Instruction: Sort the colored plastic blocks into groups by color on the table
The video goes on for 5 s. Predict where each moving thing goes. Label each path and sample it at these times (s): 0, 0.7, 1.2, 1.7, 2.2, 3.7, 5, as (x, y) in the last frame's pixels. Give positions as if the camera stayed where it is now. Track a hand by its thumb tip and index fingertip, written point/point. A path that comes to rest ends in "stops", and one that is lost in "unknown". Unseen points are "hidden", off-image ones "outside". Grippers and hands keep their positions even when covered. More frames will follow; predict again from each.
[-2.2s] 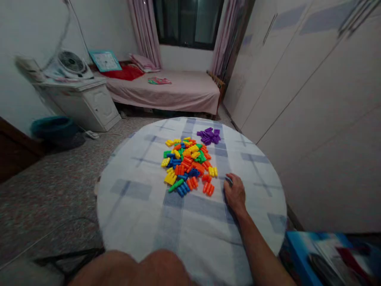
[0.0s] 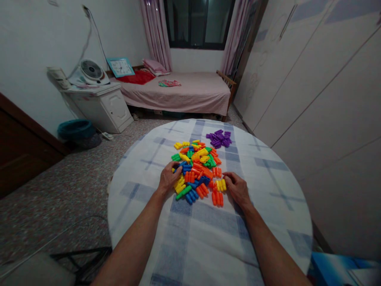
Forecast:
pair of orange blocks: (215, 156) (215, 156) (213, 153) (237, 159) (238, 160) (242, 159) (245, 158)
right hand: (226, 177)/(222, 175) (226, 175)/(223, 174) (212, 153)/(209, 147) (236, 160)/(235, 155) (238, 163)/(239, 157) (238, 163)/(243, 159) (231, 162)/(228, 159)

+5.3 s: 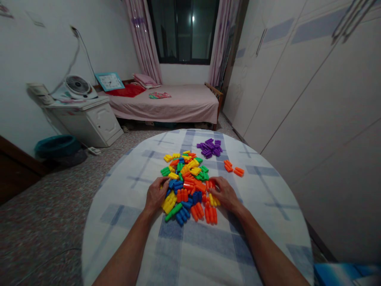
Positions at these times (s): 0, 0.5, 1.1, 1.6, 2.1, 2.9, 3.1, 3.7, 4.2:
orange three-tube block: (210, 185) (214, 180) hidden hidden hidden hidden hidden (247, 185) (247, 185)
bunch of orange blocks: (200, 186) (200, 186) (202, 184) (206, 183) (235, 171) stops
right hand: (211, 187)/(209, 181) (216, 182)/(213, 174) (201, 189)/(199, 179) (204, 185)/(203, 178) (234, 175)/(236, 168) (236, 173)/(236, 169) (230, 176)/(227, 176) (204, 193)/(201, 187) (203, 197)/(200, 193)

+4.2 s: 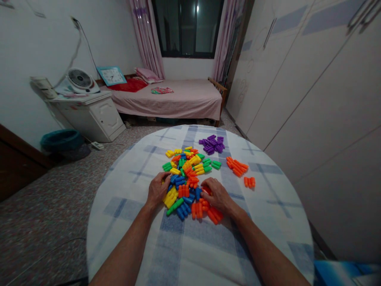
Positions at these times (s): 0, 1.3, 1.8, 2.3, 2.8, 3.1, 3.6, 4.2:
small orange block: (205, 189) (205, 177) (237, 169) (232, 173) hidden hidden hidden hidden
cluster of orange blocks: (214, 214) (214, 214) (214, 214) (214, 214) (214, 214) (214, 214) (206, 209) (216, 211)
right hand: (204, 193)/(202, 189) (208, 179)/(206, 179) (240, 171)/(239, 169) (230, 174)/(242, 165) (232, 167)/(236, 158) (221, 178)/(219, 173) (204, 214)/(198, 205) (219, 217)/(213, 210)

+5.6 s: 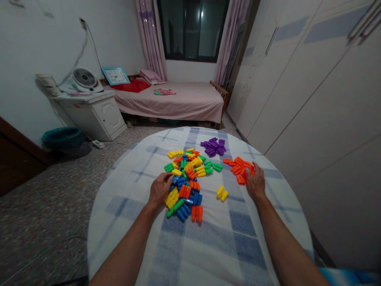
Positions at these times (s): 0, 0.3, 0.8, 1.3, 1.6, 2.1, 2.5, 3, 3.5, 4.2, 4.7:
orange ridged block: (195, 186) (195, 186) (195, 186) (193, 186) (200, 189) (207, 190) (207, 191) (208, 183) (210, 176) hidden hidden
orange three-tube block: (185, 191) (185, 191) (185, 191) (185, 191) (185, 191) (185, 191) (185, 191) (185, 190) (205, 177) (243, 168) hidden
right hand: (248, 169)/(252, 162) (251, 169)/(254, 163) (232, 173)/(231, 166) (196, 195)/(189, 184) (198, 192)/(196, 190) (204, 189)/(203, 189) (199, 189)/(195, 184) (184, 194)/(182, 184) (205, 176)/(202, 171) (244, 168)/(243, 161) (208, 195)/(206, 191)

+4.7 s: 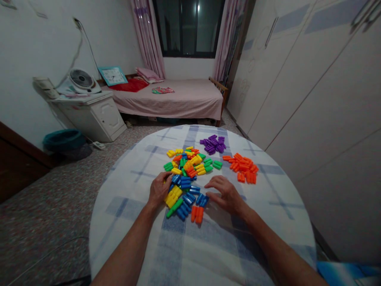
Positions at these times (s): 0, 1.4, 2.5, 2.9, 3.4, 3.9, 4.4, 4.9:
orange tube block: (191, 172) (191, 172) (245, 163) hidden hidden hidden hidden hidden
right hand: (208, 194)/(205, 189) (190, 176)/(189, 167) (240, 161)/(243, 154) (214, 168)/(215, 160) (201, 159)/(201, 153) (203, 161)/(203, 162) (196, 153)/(191, 146) (201, 153)/(196, 149)

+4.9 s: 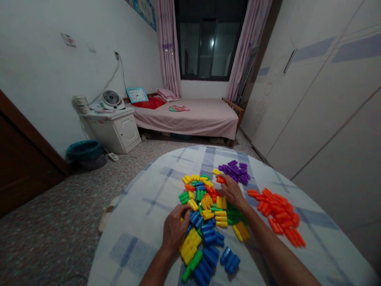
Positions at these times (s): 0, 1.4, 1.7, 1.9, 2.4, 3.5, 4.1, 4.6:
handful of orange blocks: (220, 180) (264, 184) stops
small bunch of orange blocks: hidden (216, 196) (216, 196) (216, 196) (215, 194) (214, 193) (274, 186) (262, 183)
right hand: (221, 185)/(215, 178) (258, 185)/(260, 181) (250, 185)/(253, 182) (248, 188)/(249, 187) (213, 198)/(211, 191) (218, 196)/(214, 191) (275, 187)/(275, 184) (257, 182)/(255, 180)

